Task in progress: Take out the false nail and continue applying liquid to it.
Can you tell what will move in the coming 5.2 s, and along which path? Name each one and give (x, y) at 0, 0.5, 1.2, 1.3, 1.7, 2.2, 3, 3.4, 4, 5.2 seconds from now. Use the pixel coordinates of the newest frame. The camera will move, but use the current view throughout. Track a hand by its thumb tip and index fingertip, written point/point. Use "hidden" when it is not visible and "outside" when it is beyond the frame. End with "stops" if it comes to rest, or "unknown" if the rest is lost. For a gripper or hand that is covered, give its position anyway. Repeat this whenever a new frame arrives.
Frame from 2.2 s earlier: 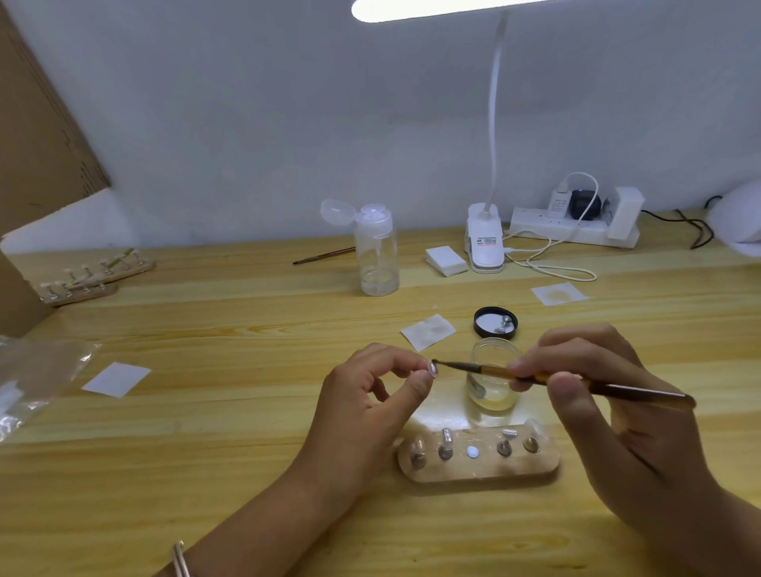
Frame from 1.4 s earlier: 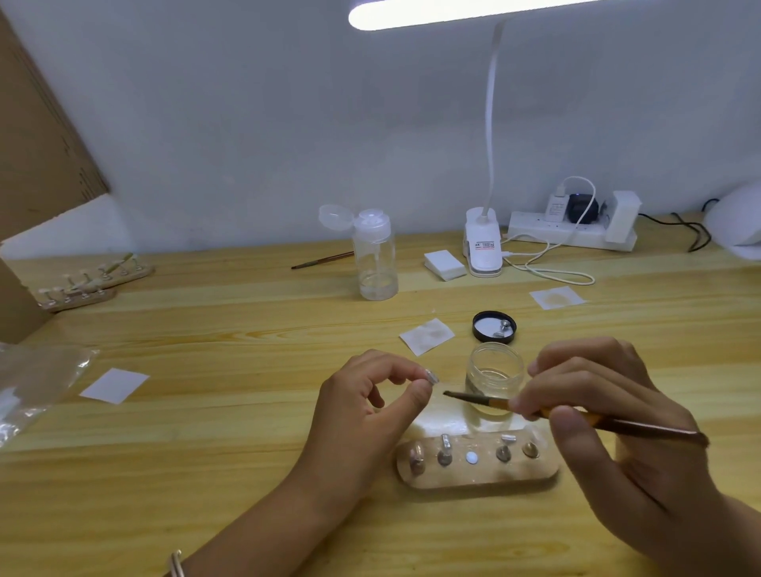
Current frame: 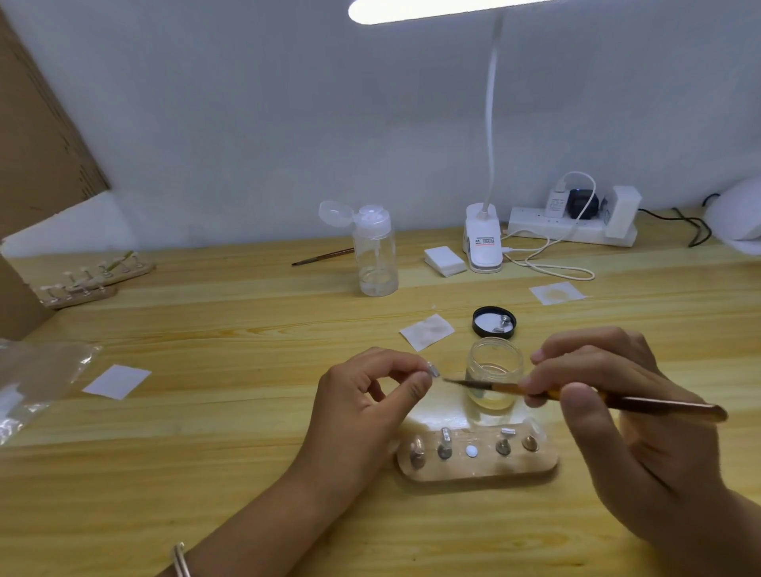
brown-handled nail brush: (583, 397) (567, 393) (565, 388) (571, 388) (607, 337) (598, 342) (615, 326) (567, 340) (552, 348) (649, 348)
false nail on metal peg: (432, 371) (432, 372) (430, 371) (432, 369) (484, 421) (488, 441) (476, 442) (453, 449) stops
false nail on metal peg: (504, 441) (504, 441) (504, 441) (504, 441) (504, 441) (504, 441) (504, 441) (483, 449) (489, 450) (437, 373)
false nail on metal peg: (530, 438) (530, 438) (530, 438) (530, 438) (530, 438) (530, 438) (530, 438) (513, 448) stops
oval wooden nail holder base: (477, 456) (477, 456) (477, 456) (477, 456) (477, 456) (477, 456) (481, 455) (458, 464) stops
left hand: (428, 375)/(436, 379) (428, 376)/(435, 376) (430, 373)/(436, 374) (433, 375)/(437, 377) (475, 432)/(486, 430) (489, 450)/(489, 442) (509, 481)/(486, 430) (497, 475)/(478, 434) (487, 453)/(483, 450) (438, 380)/(449, 383)
right hand: (578, 363)/(529, 377) (564, 363)/(516, 377) (567, 364)/(515, 381) (578, 362)/(522, 375) (614, 319)/(563, 328) (605, 319)/(557, 329) (609, 305)/(567, 321) (560, 326)/(530, 340) (545, 334)/(517, 345) (639, 324)/(597, 357)

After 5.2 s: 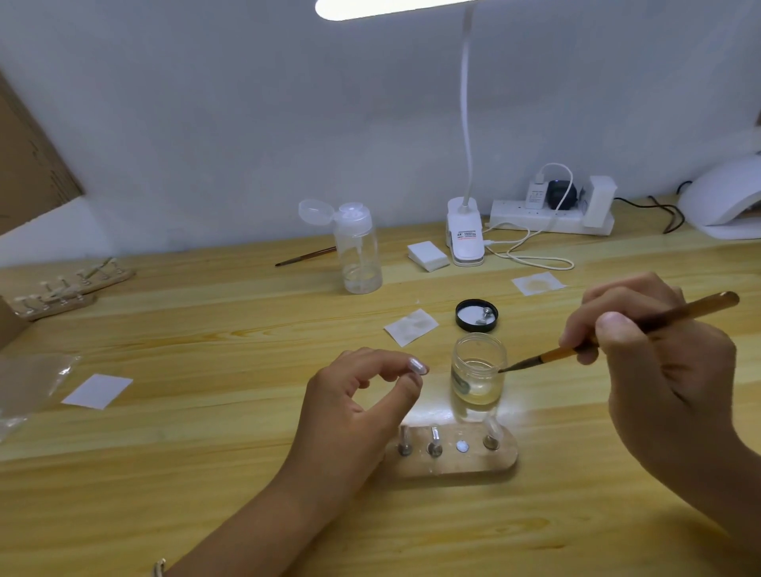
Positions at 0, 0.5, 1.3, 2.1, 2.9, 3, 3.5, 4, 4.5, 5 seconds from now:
brown-handled nail brush: (618, 334) (553, 379) (549, 382) (553, 378) (561, 377) (547, 379) (545, 382) (555, 384) (571, 382) (553, 368)
right hand: (609, 311)/(571, 345) (547, 353)/(505, 366) (539, 359)/(501, 373) (548, 352)/(505, 367) (548, 351)/(510, 365) (545, 353)/(501, 361) (536, 356)/(498, 368) (540, 360)/(506, 378) (555, 357)/(517, 374) (555, 345)/(506, 349)

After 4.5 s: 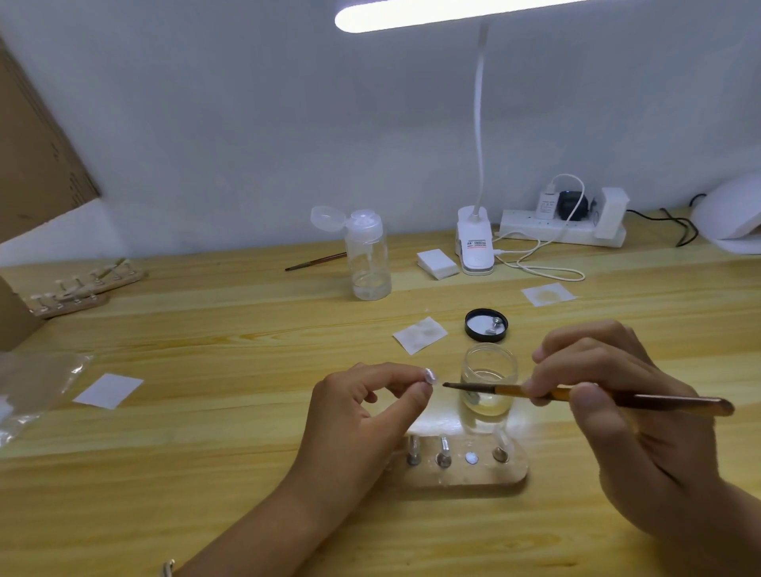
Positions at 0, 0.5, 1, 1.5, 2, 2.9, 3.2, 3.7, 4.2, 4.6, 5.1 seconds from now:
brown-handled nail brush: (586, 396) (568, 381) (564, 380) (566, 382) (529, 374) (556, 395) (565, 400) (565, 392) (555, 401) (565, 402) (569, 402)
right hand: (570, 370)/(531, 386) (571, 358)/(520, 361) (571, 356)/(517, 362) (581, 357)/(519, 365) (576, 338)/(510, 362) (554, 373)/(507, 370) (554, 387)/(514, 384) (550, 383)/(513, 379) (540, 389)/(505, 390) (551, 390)/(514, 394) (553, 390)/(518, 389)

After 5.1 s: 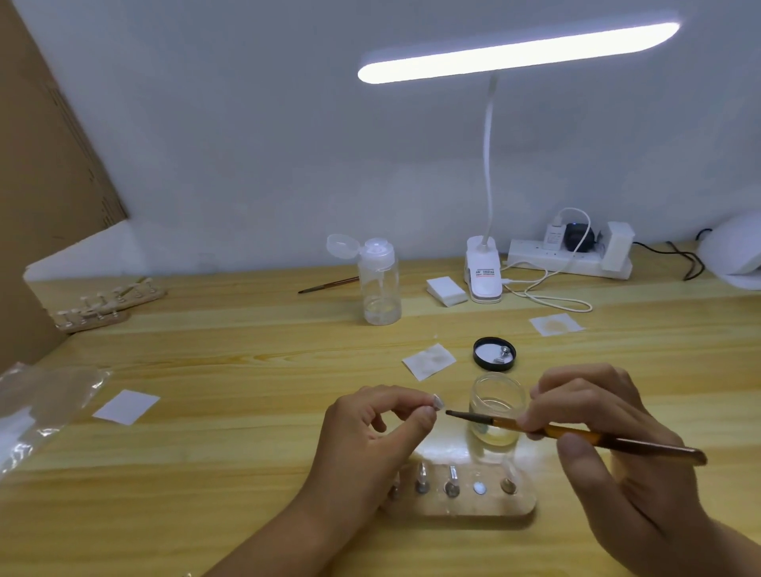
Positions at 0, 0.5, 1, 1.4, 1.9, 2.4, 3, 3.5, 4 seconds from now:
brown-handled nail brush: (575, 435) (563, 427) (564, 433) (564, 432) (568, 433) (571, 423) (572, 433) (559, 423) (555, 432)
right hand: (560, 423)/(525, 421) (559, 409)/(518, 406) (547, 413)/(517, 415) (556, 408)/(512, 409) (563, 412)/(517, 411) (566, 403)/(520, 403) (554, 409)/(520, 412) (549, 418)/(510, 408) (543, 421)/(511, 423)

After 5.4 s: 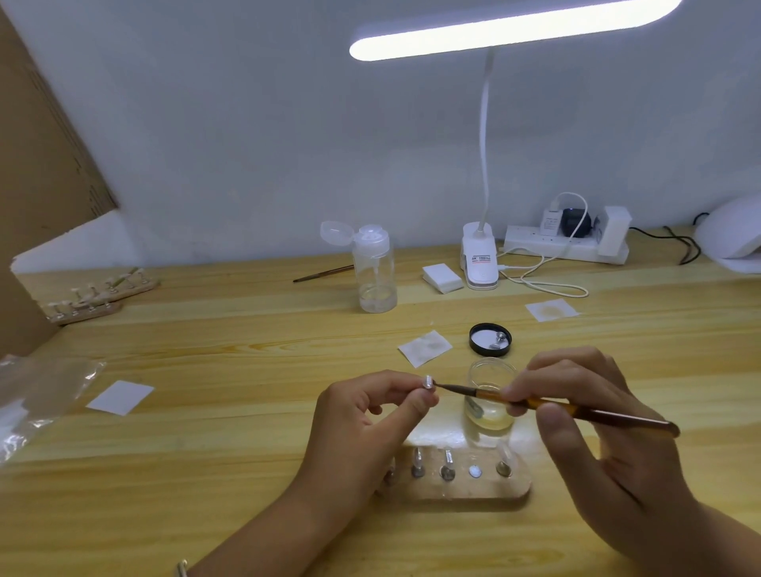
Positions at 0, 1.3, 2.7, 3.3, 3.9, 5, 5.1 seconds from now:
brown-handled nail brush: (556, 407) (581, 366) (603, 356) (567, 359) (544, 367) (584, 374) (552, 393)
false nail on metal peg: (428, 383) (474, 456) hidden (474, 462) stops
false nail on metal peg: (503, 464) (503, 464) hidden (422, 384) (404, 376) (416, 384) (419, 385)
left hand: (431, 390)/(441, 389) (487, 467)/(473, 459) (507, 470)/(491, 458) (438, 390)/(430, 395) (410, 382)/(416, 378) (420, 387)/(424, 378) (421, 388)/(426, 381)
right hand: (553, 388)/(510, 388) (578, 352)/(543, 356) (596, 340)/(562, 344) (559, 350)/(529, 360) (541, 361)/(518, 368) (581, 367)/(546, 362) (551, 386)/(510, 377)

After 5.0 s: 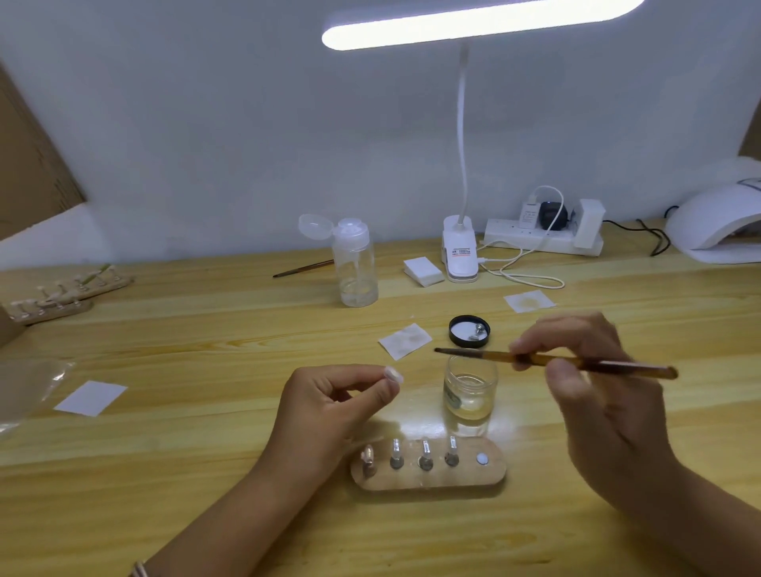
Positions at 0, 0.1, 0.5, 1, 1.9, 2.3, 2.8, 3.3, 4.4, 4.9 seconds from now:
brown-handled nail brush: (555, 362) (524, 381) (501, 389) (514, 393) (523, 397) (525, 395) (519, 383) (509, 379) (495, 397) (495, 397)
right hand: (552, 355)/(519, 351) (524, 375)/(485, 367) (502, 384)/(464, 368) (514, 384)/(474, 383) (519, 388)/(482, 386) (522, 389)/(481, 388) (519, 366)/(478, 358) (504, 373)/(471, 361) (495, 383)/(455, 375) (496, 383)/(458, 377)

